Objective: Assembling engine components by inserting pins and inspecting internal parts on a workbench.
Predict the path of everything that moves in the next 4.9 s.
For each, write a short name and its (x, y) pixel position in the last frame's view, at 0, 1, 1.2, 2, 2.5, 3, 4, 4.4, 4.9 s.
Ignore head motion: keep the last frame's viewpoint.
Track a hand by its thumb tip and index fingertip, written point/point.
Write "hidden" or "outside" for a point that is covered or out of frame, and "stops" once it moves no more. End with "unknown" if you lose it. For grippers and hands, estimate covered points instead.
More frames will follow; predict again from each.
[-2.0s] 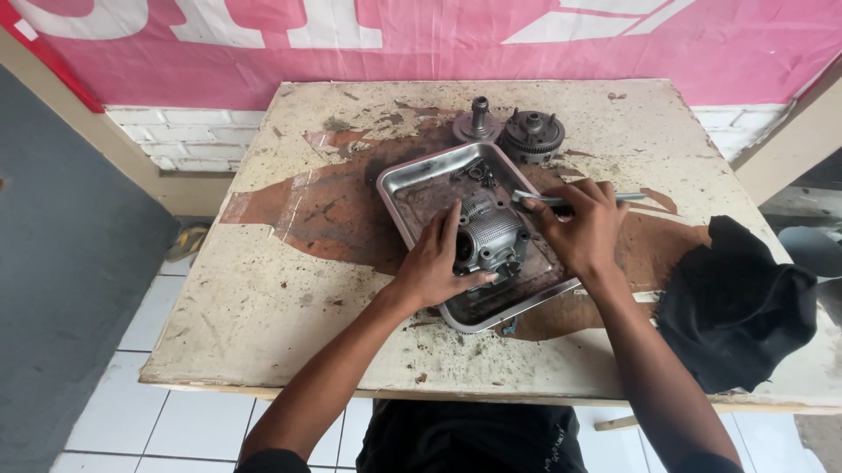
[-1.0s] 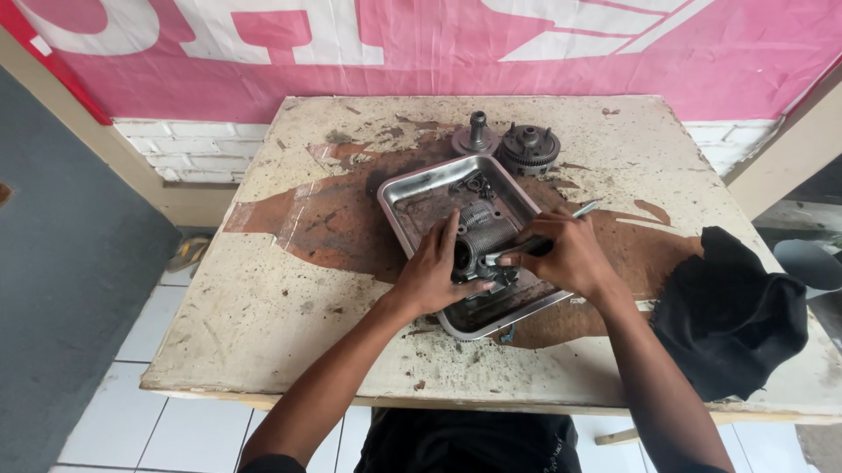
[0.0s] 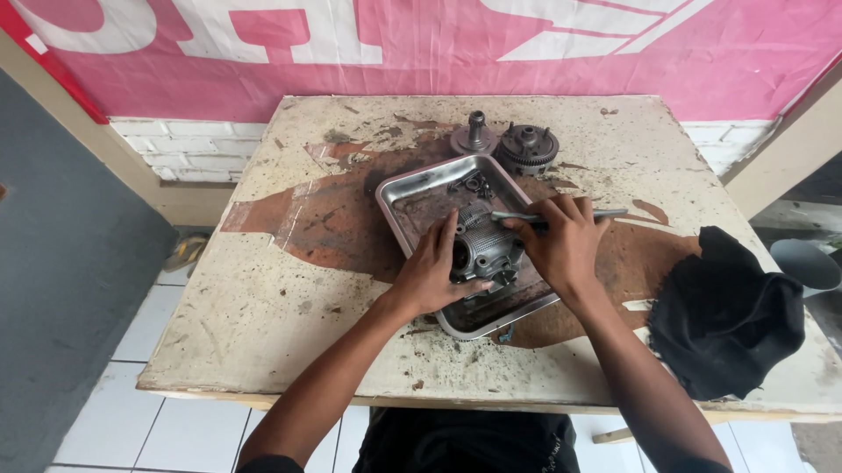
slim silver metal tool: (558, 215) (556, 225) (568, 214) (573, 221) (548, 231) (571, 218) (567, 216) (551, 220) (526, 231)
right hand: (505, 223)/(529, 214) (515, 237)/(529, 234) (518, 216)/(538, 212) (523, 223)/(535, 222) (504, 244)/(514, 240) (524, 222)/(544, 216) (518, 222)/(537, 219) (503, 225)/(523, 224) (487, 248)/(505, 240)

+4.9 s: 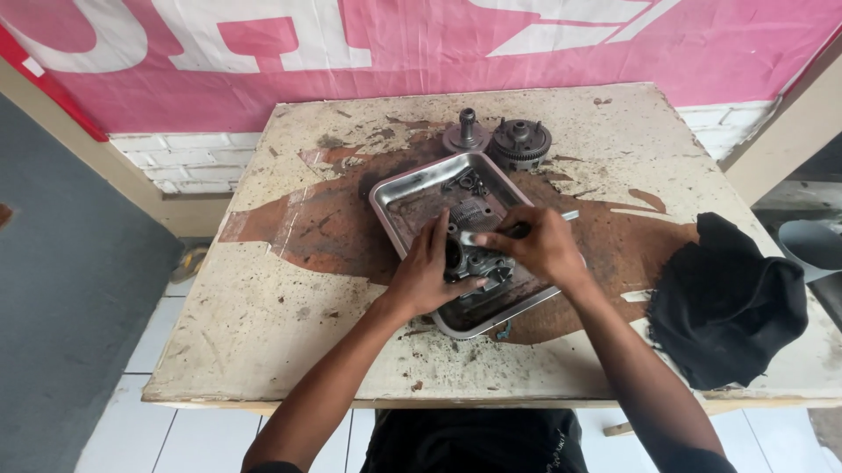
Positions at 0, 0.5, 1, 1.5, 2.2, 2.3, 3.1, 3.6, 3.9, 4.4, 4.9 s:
slim silver metal tool: (520, 229) (553, 213) (535, 221) (555, 213) (551, 220) (569, 208) (551, 206) (541, 209) (536, 215) (557, 204) (551, 199)
right hand: (481, 247)/(499, 238) (504, 224)/(524, 219) (490, 238)/(508, 228) (507, 223)/(529, 218) (515, 240)/(531, 229) (519, 219)/(538, 215) (497, 213)/(522, 208) (490, 222)/(515, 215) (488, 231)/(511, 222) (508, 218)/(530, 215) (501, 205)/(522, 201)

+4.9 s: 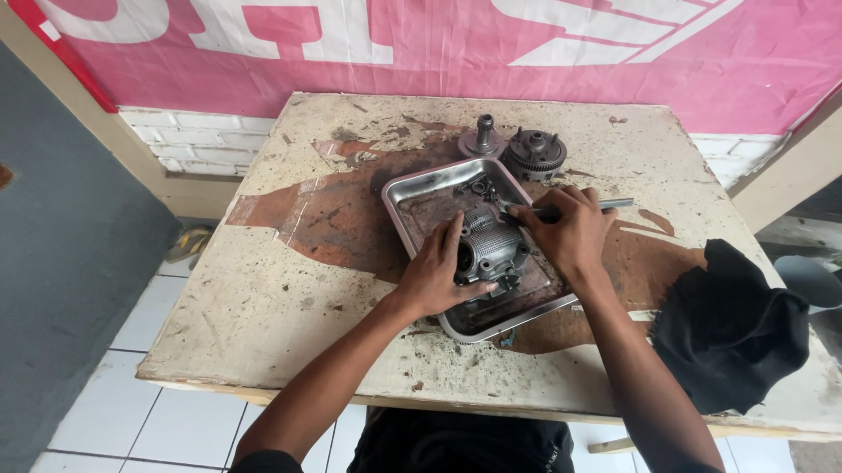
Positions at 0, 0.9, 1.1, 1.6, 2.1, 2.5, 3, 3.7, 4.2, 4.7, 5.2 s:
slim silver metal tool: (564, 208) (531, 224) (535, 233) (549, 216) (523, 241) (564, 218) (533, 240) (535, 236) (528, 239) (526, 242) (537, 234)
right hand: (514, 210)/(535, 207) (484, 241)/(503, 230) (507, 260)/(517, 246) (503, 224)/(522, 221) (492, 269)/(506, 256) (510, 224)/(535, 219) (487, 268)/(503, 254) (487, 253)/(505, 240) (477, 266)/(495, 248) (475, 265)/(492, 250) (489, 252)/(501, 242)

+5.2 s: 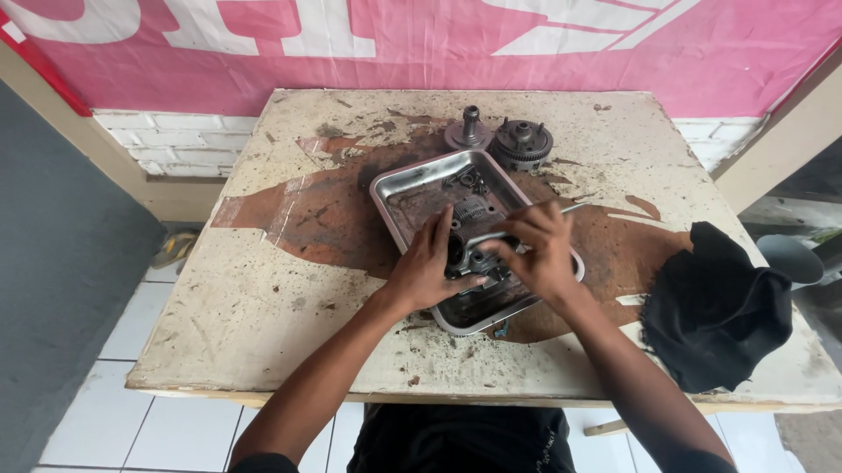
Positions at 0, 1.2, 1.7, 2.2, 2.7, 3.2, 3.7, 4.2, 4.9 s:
slim silver metal tool: (524, 225) (531, 223) (524, 226) (526, 226) (552, 212) (552, 209) (529, 218) (531, 215) (533, 213)
right hand: (477, 245)/(489, 234) (479, 237)/(498, 228) (473, 242)/(492, 231) (476, 238)/(496, 229) (501, 221)/(521, 212) (503, 219)/(524, 210) (483, 234)/(499, 223) (493, 229)/(502, 221) (498, 224)/(506, 214)

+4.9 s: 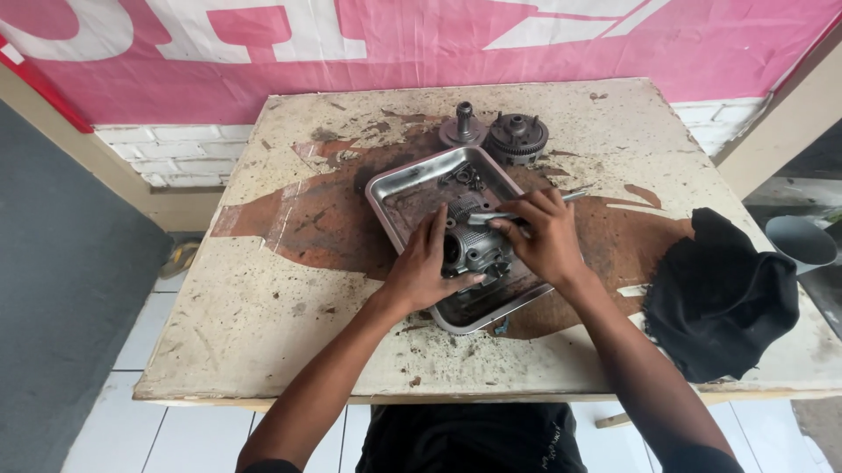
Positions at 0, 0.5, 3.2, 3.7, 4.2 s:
right hand: (491, 222)/(500, 211) (484, 233)/(494, 222) (478, 236)/(496, 226) stops

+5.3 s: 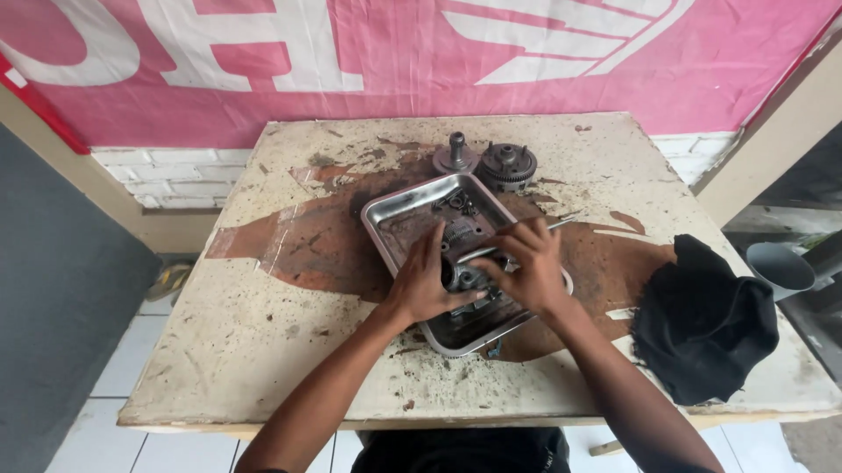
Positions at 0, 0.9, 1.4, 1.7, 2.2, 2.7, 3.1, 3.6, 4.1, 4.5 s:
slim silver metal tool: (517, 238) (532, 226) (538, 223) (511, 238) (506, 243) (499, 244) (525, 230) (532, 227) (527, 228) (525, 227)
right hand: (469, 262)/(484, 248) (486, 243)/(504, 231) (490, 239)/(509, 227) (465, 262)/(482, 248) (463, 260)/(481, 247) (456, 264)/(474, 250) (477, 246)/(496, 234) stops

